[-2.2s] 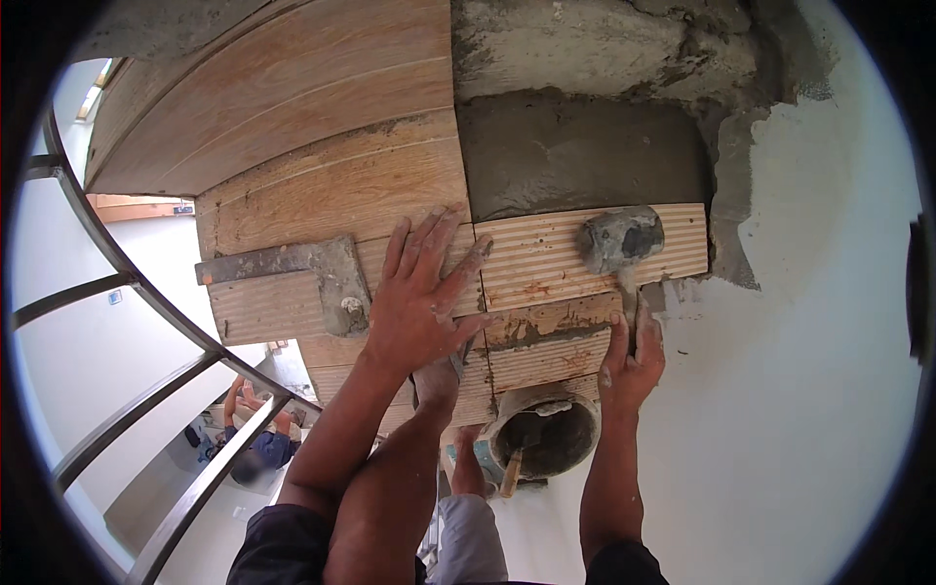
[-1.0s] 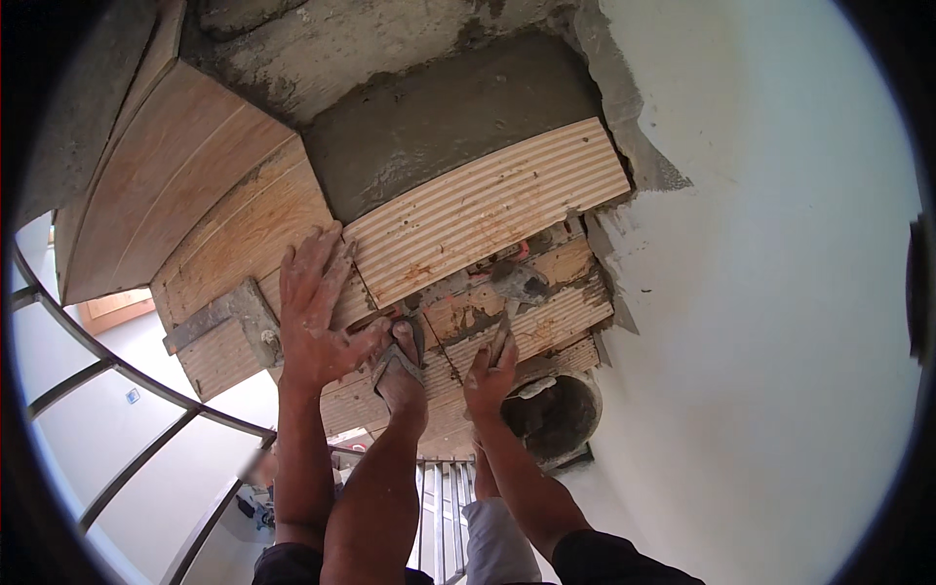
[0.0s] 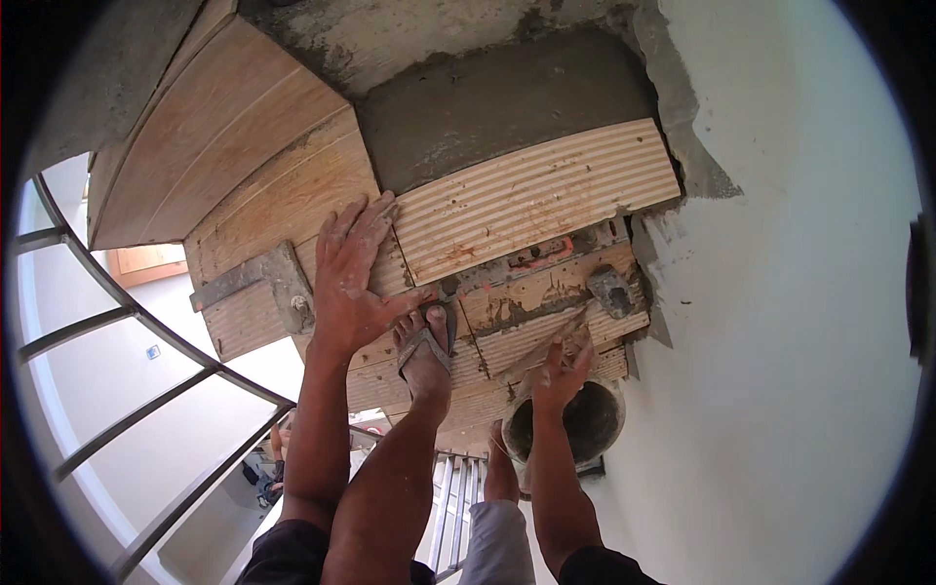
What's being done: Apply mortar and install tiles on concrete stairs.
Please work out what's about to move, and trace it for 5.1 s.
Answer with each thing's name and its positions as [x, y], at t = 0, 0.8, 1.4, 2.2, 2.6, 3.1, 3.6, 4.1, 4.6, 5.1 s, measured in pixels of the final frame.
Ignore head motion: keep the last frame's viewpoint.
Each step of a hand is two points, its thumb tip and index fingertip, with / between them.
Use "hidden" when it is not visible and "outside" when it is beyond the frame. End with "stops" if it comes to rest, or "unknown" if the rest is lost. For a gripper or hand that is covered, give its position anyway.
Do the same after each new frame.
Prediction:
left hand: [437, 292]/[398, 211] [421, 284]/[378, 191] [425, 290]/[386, 193] [434, 291]/[390, 201] [439, 291]/[389, 200] [444, 292]/[373, 190] [446, 288]/[386, 188] [449, 291]/[386, 196] [435, 292]/[369, 195] [421, 283]/[371, 191]
right hand: [563, 337]/[586, 330] [585, 406]/[595, 392] [648, 159]/[627, 111] [661, 161]/[640, 115] [666, 163]/[642, 116] [670, 165]/[640, 113] [678, 163]/[643, 110] [677, 171]/[642, 118] [582, 362]/[616, 319] [547, 442]/[569, 408]

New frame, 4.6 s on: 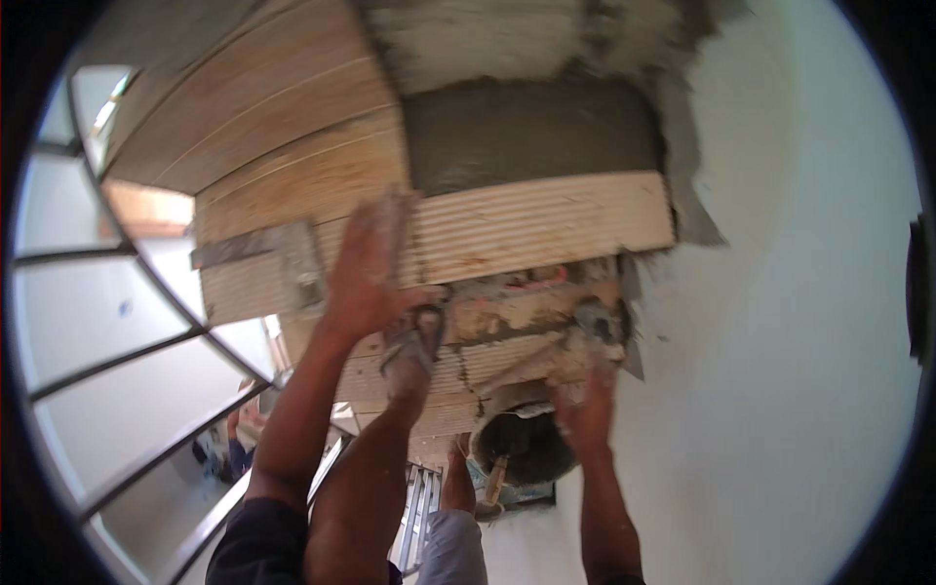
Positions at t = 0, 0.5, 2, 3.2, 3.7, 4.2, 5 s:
left hand: [430, 294]/[390, 192] [417, 284]/[392, 189] [379, 490]/[368, 473] unknown
right hand: [552, 382]/[588, 346] [508, 455]/[532, 426] [532, 509]/[531, 489] [542, 491]/[540, 489] [561, 470]/[560, 467] [573, 565]/[555, 534] [641, 425]/[600, 319]

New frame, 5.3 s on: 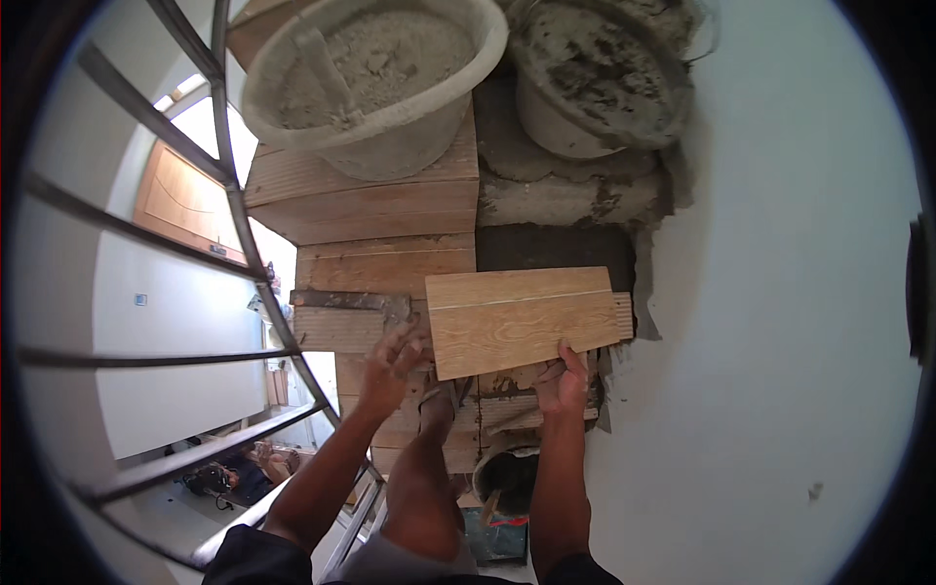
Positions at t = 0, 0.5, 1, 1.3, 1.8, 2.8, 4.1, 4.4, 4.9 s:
smooth wood-look tile: [522, 319] [543, 291] [561, 277] [560, 278] [552, 283] [555, 275] [553, 276] [551, 278] [522, 305]
left hand: [413, 343]/[413, 322] [466, 310]/[460, 297] [483, 301]/[474, 281] [483, 303]/[477, 281] [480, 299]/[475, 273] [487, 296]/[476, 275] [478, 295]/[468, 277] [484, 292]/[481, 274] [454, 350]/[448, 316]
right hand: [562, 342]/[568, 323] [577, 296]/[588, 287] [591, 287]/[592, 283] [594, 287]/[592, 284] [589, 289]/[585, 282] [600, 283]/[590, 275] [599, 285]/[585, 287] [598, 292]/[589, 290] [576, 297]/[561, 284]

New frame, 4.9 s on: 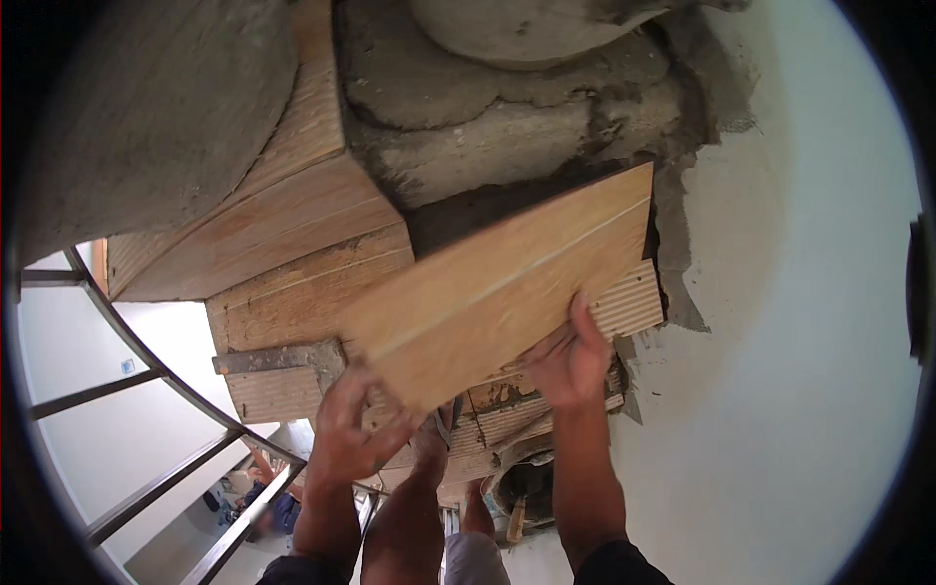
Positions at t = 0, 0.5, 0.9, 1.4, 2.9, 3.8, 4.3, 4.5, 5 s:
smooth wood-look tile: [505, 290] [590, 386] [473, 418] [510, 447] [567, 440] [493, 476] [547, 515] [528, 543] [504, 567]
trowel with wooden handle: [521, 499] [521, 499] [521, 499] [525, 494] outside outside [753, 316] [706, 327] [658, 237]
left hand: [409, 415]/[387, 371] [525, 509]/[500, 374] [500, 530]/[523, 413] [464, 443]/[536, 423] [351, 338]/[703, 301] [278, 401]/[577, 288] [303, 482]/[510, 324] [314, 527]/[467, 385] outside/[432, 436]
right hand: [577, 294]/[551, 270] [544, 480]/[548, 461] [573, 503]/[565, 488] [504, 506]/[518, 509] unknown

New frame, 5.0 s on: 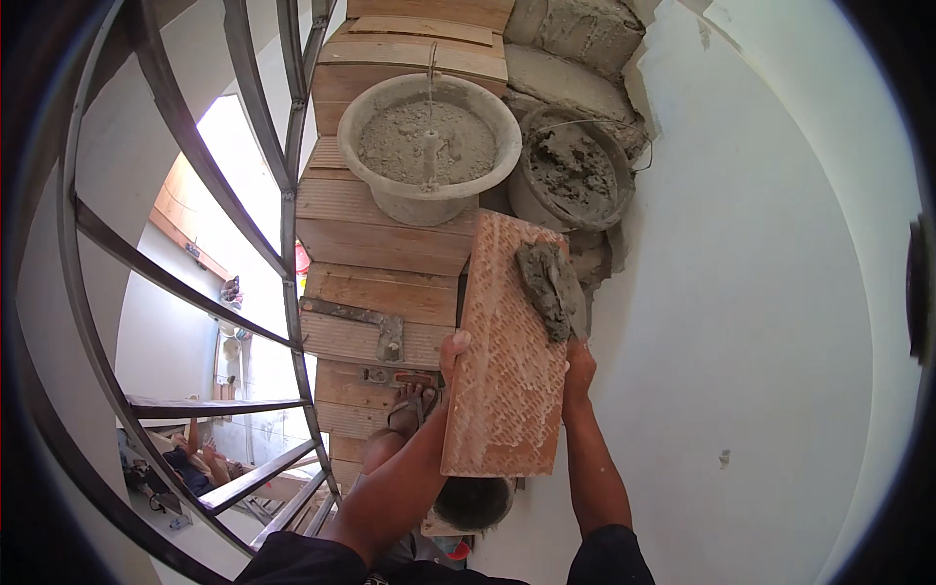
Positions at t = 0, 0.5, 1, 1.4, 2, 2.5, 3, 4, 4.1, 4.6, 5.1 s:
smooth wood-look tile: [509, 345] [499, 342] [511, 374] [514, 371] [523, 397] [513, 383] [512, 387] [530, 404] [527, 402] [532, 396] [537, 408]
trowel with wooden handle: [572, 313] [622, 275] [596, 320] [618, 319] [621, 288] [623, 363] [557, 424] [628, 343] [622, 345] [549, 451] [622, 351]
left hand: [458, 335]/[497, 306] [433, 346]/[497, 320] [457, 353]/[534, 338] [465, 337]/[555, 327] [474, 371]/[570, 364] [460, 367]/[546, 340] [476, 357]/[552, 343] [504, 374]/[583, 365] [502, 374]/[583, 366] [490, 361]/[576, 363] [510, 377]/[589, 370]
right hand: [555, 351]/[569, 336] [623, 322]/[615, 316] [625, 339]/[620, 365] [657, 351]/[656, 368] [657, 307]/[672, 317] [659, 374]/[645, 406] [593, 461]/[613, 459] [666, 371]/[679, 381] [661, 372]/[669, 393] [591, 472]/[601, 480] [656, 383]/[671, 390]

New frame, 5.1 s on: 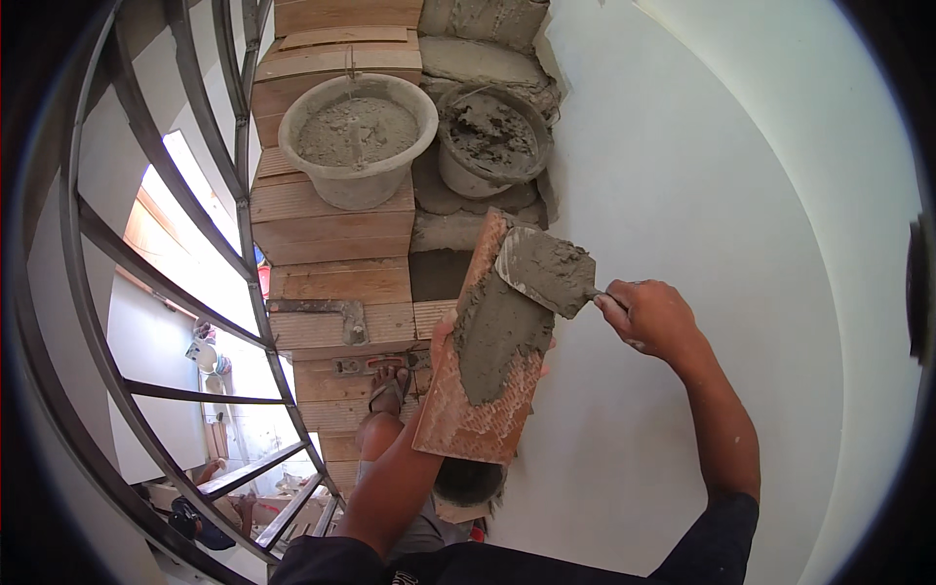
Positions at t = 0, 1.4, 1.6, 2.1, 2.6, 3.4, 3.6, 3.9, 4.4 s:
smooth wood-look tile: [487, 339] [486, 331] [475, 329] [473, 326] [470, 326] [454, 311] [449, 316] [462, 315] [461, 317]
trowel with wooden handle: [562, 279] [529, 342] [510, 417] [533, 371] [594, 269] [572, 391] [574, 298] [543, 261] [497, 403]
left hand: [454, 312]/[530, 298] [427, 299]/[510, 284] [418, 295]/[507, 284] [403, 298]/[468, 274] [405, 290]/[455, 268] [386, 282]/[460, 253] [387, 282]/[475, 254] [401, 284]/[463, 257] [405, 284]/[478, 263]
right hand: [601, 302]/[619, 309] [574, 357]/[585, 370] [561, 421]/[575, 424] [570, 389]/[584, 396] [625, 291]/[627, 318] [607, 402]/[616, 408] [610, 314]/[614, 343] [576, 262]/[583, 297] [542, 412]/[561, 422]

